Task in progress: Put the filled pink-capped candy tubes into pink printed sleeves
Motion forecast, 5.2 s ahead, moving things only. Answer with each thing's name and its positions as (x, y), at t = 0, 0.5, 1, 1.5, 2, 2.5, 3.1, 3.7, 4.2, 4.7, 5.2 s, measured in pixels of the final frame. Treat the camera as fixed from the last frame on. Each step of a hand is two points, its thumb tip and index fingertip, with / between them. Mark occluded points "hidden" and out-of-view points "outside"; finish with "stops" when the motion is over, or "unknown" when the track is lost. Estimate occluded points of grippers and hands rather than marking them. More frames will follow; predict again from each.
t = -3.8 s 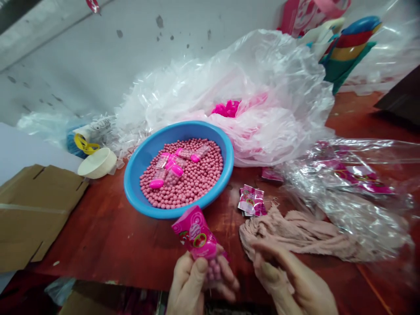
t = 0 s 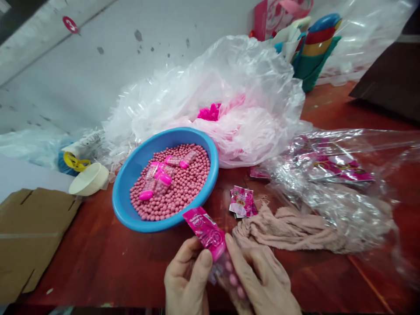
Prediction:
pink-capped candy tube: (228, 273) (238, 267) (246, 261) (243, 260) (241, 261) (237, 264) (232, 261) (226, 254) (224, 253) (227, 253) (230, 254)
pink printed sleeve: (204, 229) (217, 225) (217, 224) (220, 221) (219, 222) (214, 229) (210, 227) (208, 224) (212, 221) (213, 221) (210, 224)
left hand: (217, 249)/(206, 238) (218, 255)/(207, 243) (204, 266)/(215, 250) (214, 249)/(220, 243) (209, 244)/(218, 247) (209, 255)/(215, 257) (208, 256)/(213, 260) (204, 247)/(212, 238) (205, 247)/(209, 239) (205, 247)/(212, 253) (203, 251)/(210, 239)

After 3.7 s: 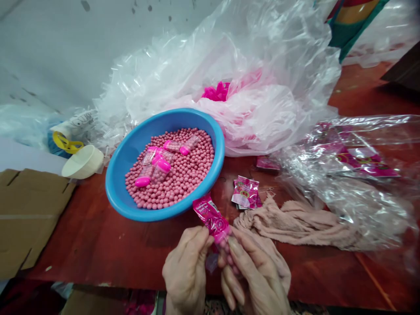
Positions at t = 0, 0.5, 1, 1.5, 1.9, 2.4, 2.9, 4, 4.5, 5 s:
pink-capped candy tube: (228, 248) (226, 246) (229, 247) (232, 248) (231, 246) (231, 244) (240, 245) (234, 248) (225, 247) (228, 246)
pink printed sleeve: (210, 216) (214, 213) (214, 213) (211, 215) (214, 214) (212, 213) (220, 208) (216, 213) (209, 219) (213, 217)
left hand: (204, 239)/(214, 232) (205, 240)/(210, 231) (205, 239)/(213, 246) (203, 244)/(211, 231) (211, 245)/(216, 231) (208, 232)/(213, 240) (204, 241)/(209, 236) (212, 226)/(208, 238) (206, 230)/(205, 227) (206, 237)/(213, 231)
right hand: (229, 239)/(220, 228) (231, 240)/(222, 226) (230, 240)/(222, 226) (225, 248)/(227, 229) (225, 246)/(225, 227) (225, 246)/(224, 226) (237, 242)/(237, 221) (230, 245)/(232, 225) (230, 238)/(219, 227) (231, 236)/(220, 235)

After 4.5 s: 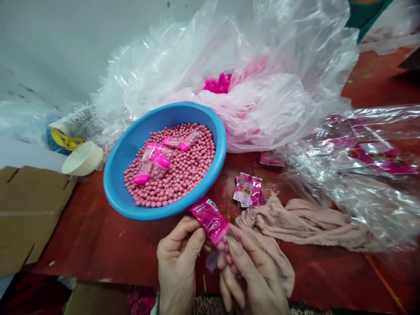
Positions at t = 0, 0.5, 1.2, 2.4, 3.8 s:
pink-capped candy tube: (226, 248) (229, 246) (229, 240) (225, 246) (211, 255)
pink printed sleeve: (209, 218) (213, 216) (218, 210) (210, 217) (188, 231)
left hand: (205, 229)/(204, 226) (206, 237)/(213, 231) (208, 230)/(215, 240) (206, 236)/(213, 244) (190, 238)/(216, 231)
right hand: (231, 239)/(219, 226) (231, 236)/(220, 235) (231, 235)/(224, 223) (226, 234)/(219, 228) (203, 249)/(199, 260)

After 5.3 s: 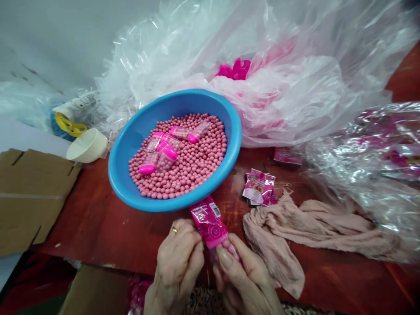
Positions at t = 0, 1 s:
pink-capped candy tube: (224, 251) (222, 261)
left hand: (197, 240)/(207, 249) (203, 244)/(204, 238)

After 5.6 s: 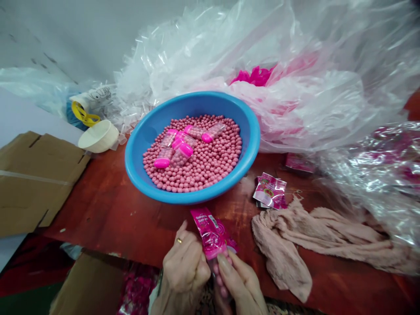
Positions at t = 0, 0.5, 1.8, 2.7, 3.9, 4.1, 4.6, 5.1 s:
pink-capped candy tube: (220, 270) (220, 271) hidden (212, 261) (219, 259) (218, 264) (229, 260) (231, 268)
pink printed sleeve: (209, 230) (206, 232) (200, 232) (200, 224) (240, 234) (245, 238) (254, 230) (257, 241)
left hand: (195, 250)/(207, 262) (199, 254)/(211, 268) (215, 250)/(220, 238) (202, 233)/(205, 230) (238, 257)/(235, 266) (231, 265)/(228, 265) (241, 263)/(249, 269) (241, 270)/(244, 257)

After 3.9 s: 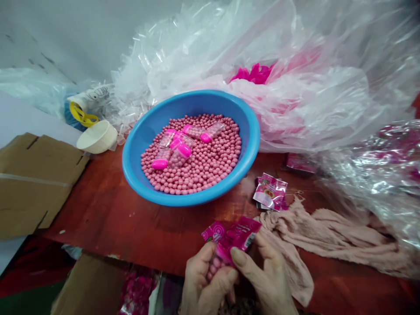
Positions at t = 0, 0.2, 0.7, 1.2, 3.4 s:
pink-capped candy tube: (217, 262) (217, 268) (228, 264) (229, 273) (156, 302)
pink printed sleeve: (240, 237) (245, 241) (253, 233) (257, 245) (156, 243)
left hand: (236, 262)/(234, 269) (230, 269)/(227, 268) (240, 269)/(248, 273) (240, 276)/(243, 260) (131, 274)/(152, 284)
right hand: (229, 244)/(227, 237) (219, 253)/(220, 249) (234, 240)/(230, 238) (227, 261)/(219, 250) outside/(148, 273)

